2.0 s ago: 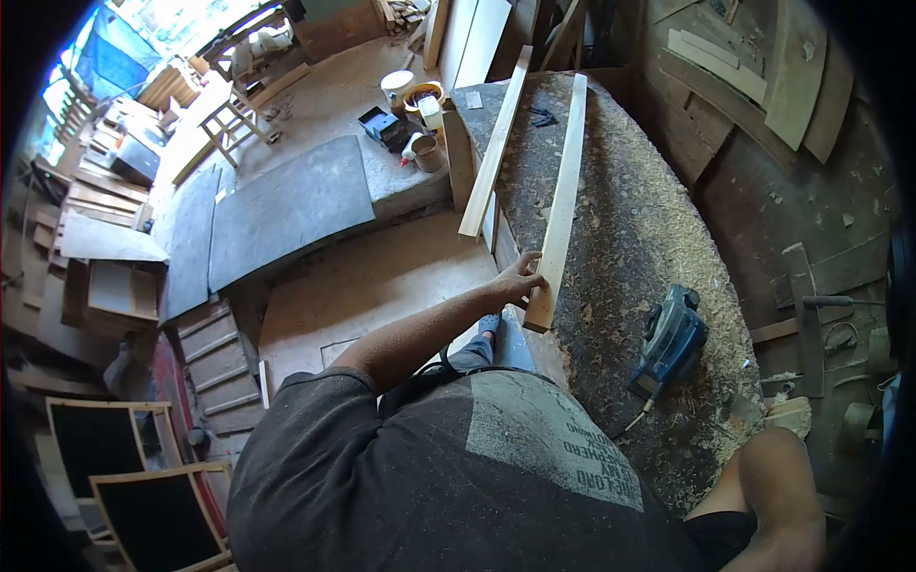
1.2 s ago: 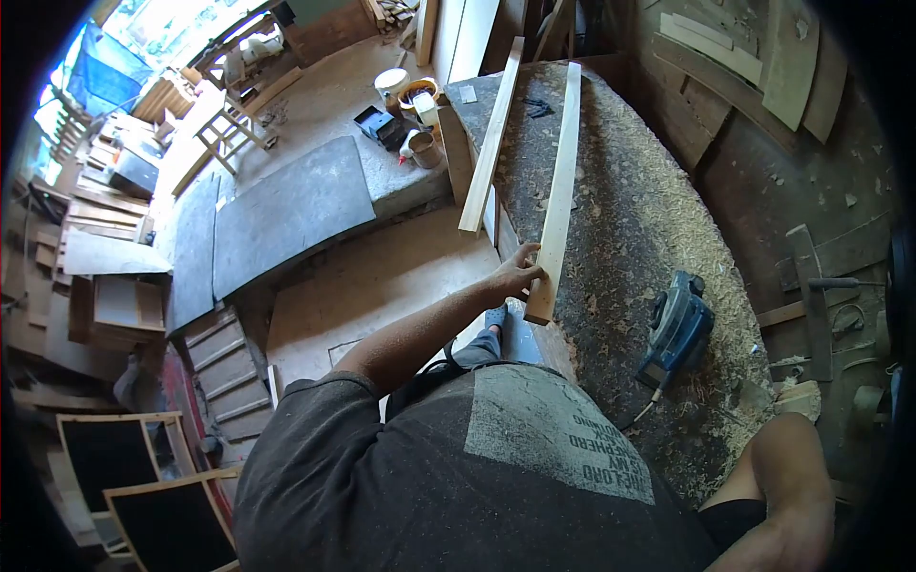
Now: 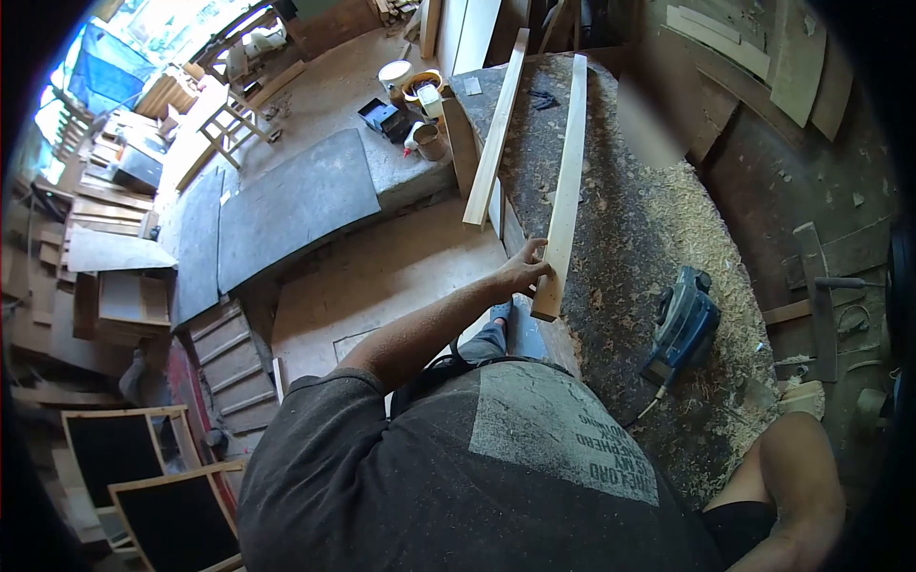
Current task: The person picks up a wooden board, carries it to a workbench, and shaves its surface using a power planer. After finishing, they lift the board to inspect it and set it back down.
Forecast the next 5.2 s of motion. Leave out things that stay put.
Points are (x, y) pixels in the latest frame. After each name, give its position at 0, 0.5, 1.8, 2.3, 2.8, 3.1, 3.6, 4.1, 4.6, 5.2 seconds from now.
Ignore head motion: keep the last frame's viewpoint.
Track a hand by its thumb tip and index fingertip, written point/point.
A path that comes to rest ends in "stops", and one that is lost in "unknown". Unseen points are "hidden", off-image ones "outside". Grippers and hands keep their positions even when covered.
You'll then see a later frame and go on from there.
long pale wooden board: (571, 182) (569, 181) (572, 180) (568, 180) (541, 163) (502, 138) (342, 48) (267, 53) (239, 33) (252, 3)
long pale wooden board with knots: (498, 127) (498, 127) (498, 127) (498, 127) (498, 127) (498, 127) (506, 115) (483, 71) (401, 6) outside
left hand: (555, 270)/(546, 245) (554, 271)/(546, 244) (557, 279)/(549, 249) (551, 275)/(544, 247) (520, 256)/(504, 254) (445, 241)/(443, 239) (282, 171)/(286, 162) (254, 91)/(253, 91) (230, 49)/(230, 52) (243, 9)/(246, 13)

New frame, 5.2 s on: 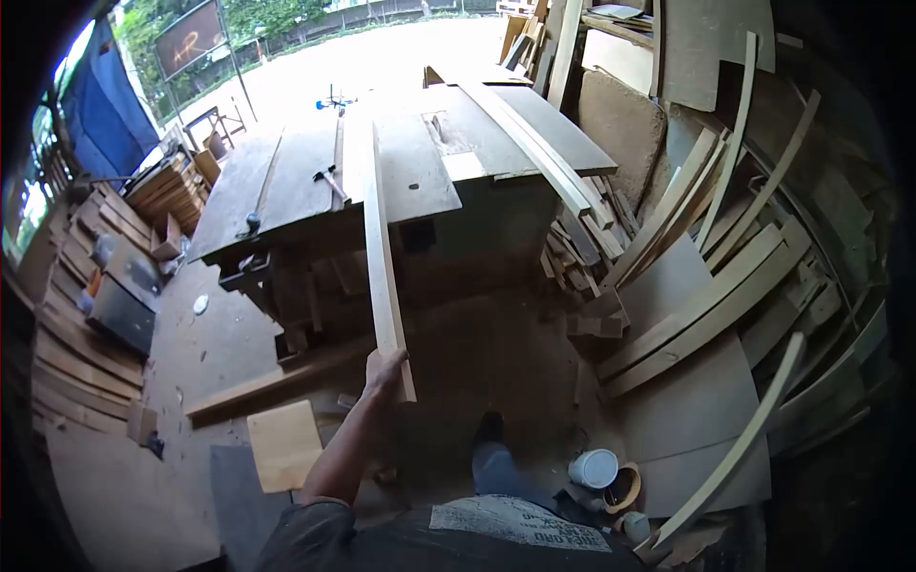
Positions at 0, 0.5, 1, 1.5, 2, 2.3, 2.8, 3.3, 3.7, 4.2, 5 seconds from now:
long pale wooden board: (376, 243) (392, 176) (395, 141) (395, 150) stops
long pale wooden board with knots: (733, 458) (557, 204) (479, 142) (487, 158) (487, 158) (487, 158) (486, 152) (483, 155) (487, 146) (496, 163) (531, 189)
left hand: (405, 353)/(403, 351) (414, 231)/(405, 240) (410, 169)/(395, 173) (545, 56)/(576, 66) (566, 76)/(571, 87) (515, 133)/(514, 140) (532, 177)/(499, 175) (523, 188)/(493, 177) (516, 174)/(501, 177) (509, 203)/(516, 220) (521, 160)/(519, 169)
right hand: (656, 533)/(664, 540) (565, 258)/(578, 256) (484, 153)/(497, 150) (596, 164)/(600, 172) (565, 212)/(562, 214) (568, 221)/(565, 222) (574, 230)/(569, 227) (579, 237)/(576, 235) (576, 156)/(572, 158) (518, 215)/(514, 226) (582, 283)/(545, 303)

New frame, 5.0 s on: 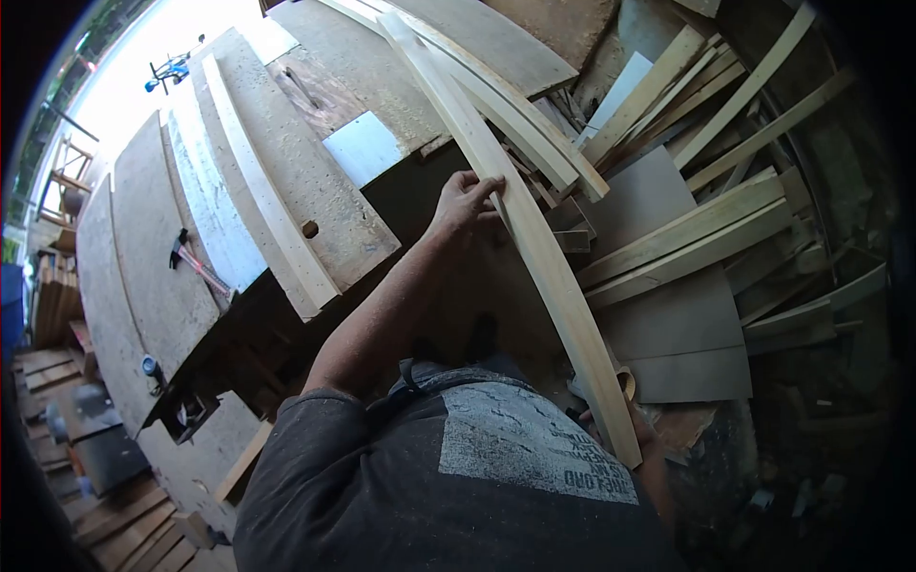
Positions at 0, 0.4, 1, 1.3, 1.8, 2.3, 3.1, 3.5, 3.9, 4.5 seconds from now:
long pale wooden board with knots: (527, 229) (553, 209) (493, 187) (425, 185) (410, 205) (439, 256) (420, 308) (463, 331) (478, 329) (453, 297)
left hand: (498, 175)/(489, 178) (500, 102)/(492, 107) (357, 79)/(413, 88) (314, 106)/(402, 95) (313, 152)/(388, 155) (371, 222)/(449, 239) (304, 255)/(363, 239) (303, 255)/(333, 238) (312, 243)/(354, 239) (365, 231)/(376, 229)
right hand: (627, 389)/(584, 414) (633, 386)/(587, 415) (607, 371)/(576, 398) (565, 381)/(577, 367) (569, 401)/(600, 378) (600, 441)/(613, 420) (611, 428)/(633, 385) (644, 427)/(674, 390) (656, 425)/(676, 389) (650, 408)/(631, 417)

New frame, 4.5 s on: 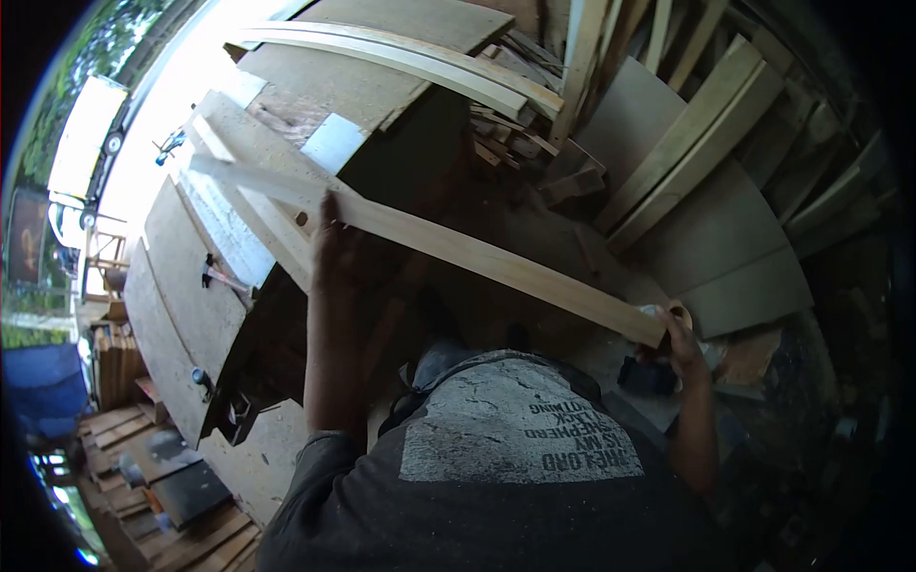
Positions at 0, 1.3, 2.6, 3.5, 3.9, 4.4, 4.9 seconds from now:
long pale wooden board with knots: (415, 233) (408, 220) (376, 198) (353, 182) (322, 162) (318, 158) (316, 158)
left hand: (322, 196)/(340, 196) (401, 198)/(415, 197) (381, 206)/(393, 213) (253, 229)/(259, 232) (277, 236)/(264, 237) stops
right hand: (662, 307)/(645, 324) (583, 351)/(591, 349) (530, 309)/(539, 308) (470, 261)/(484, 268) (439, 237)/(456, 245) (422, 225)/(440, 235) (428, 231)/(448, 242)

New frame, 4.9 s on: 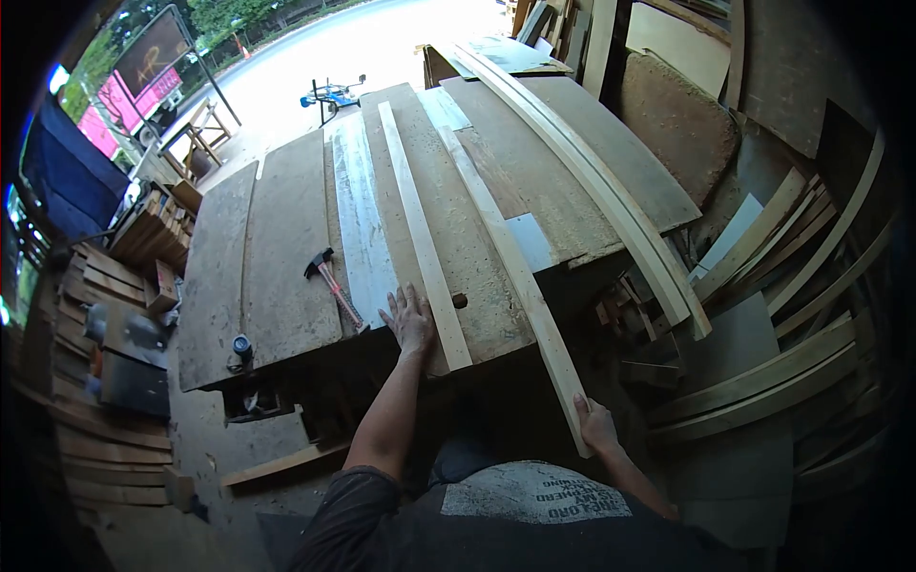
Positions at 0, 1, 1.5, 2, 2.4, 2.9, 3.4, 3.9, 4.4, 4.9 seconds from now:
long pale wooden board with knots: (512, 260) (515, 262) (513, 258) (496, 224) (482, 198) (478, 173) (619, 214) (671, 388) (595, 371) (563, 366)
right hand: (578, 397)/(578, 407) (578, 393)/(578, 403) (573, 382)/(574, 394) (556, 337)/(558, 351) (531, 285)/(538, 303) (529, 281)/(534, 297) (601, 403)/(575, 406) (827, 446)/(840, 434) (664, 535)/(658, 536) (624, 529)/(621, 522)

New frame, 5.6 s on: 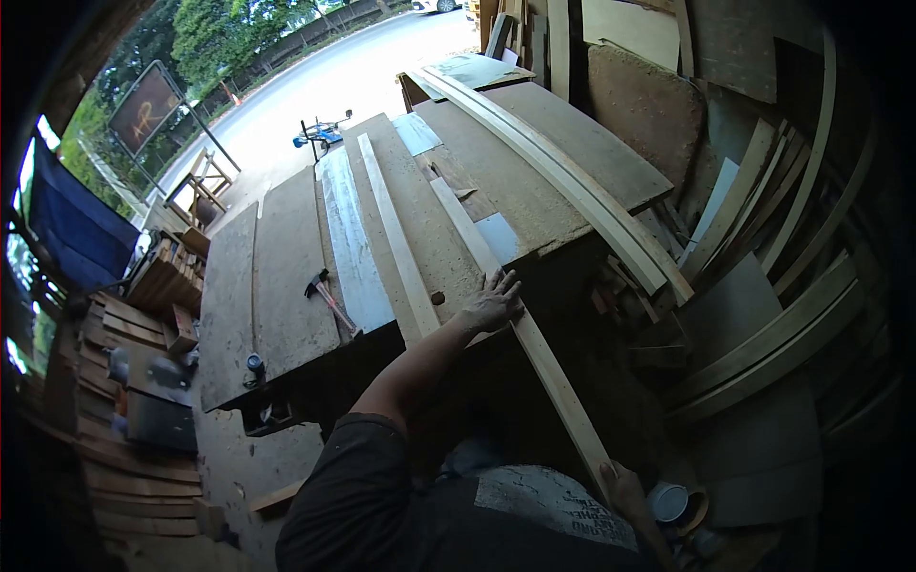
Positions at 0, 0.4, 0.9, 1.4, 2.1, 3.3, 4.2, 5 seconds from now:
long pale wooden board: (395, 237) (395, 237) (395, 237) (395, 237) (395, 237) (395, 237) (391, 229) (503, 322)
long pale wooden board with knots: (518, 317) (506, 299) (486, 268) (483, 259) (472, 244) (437, 222) (296, 327) (304, 342)
left hand: (523, 314)/(518, 285) (540, 355)/(521, 316) unknown
right hand: (605, 466)/(608, 462) (584, 424)/(587, 425) (558, 375)/(562, 384) (551, 366)/(557, 374) (539, 341)/(546, 355) (511, 316)/(527, 324) (415, 331)/(434, 295) (604, 455)/(603, 443)

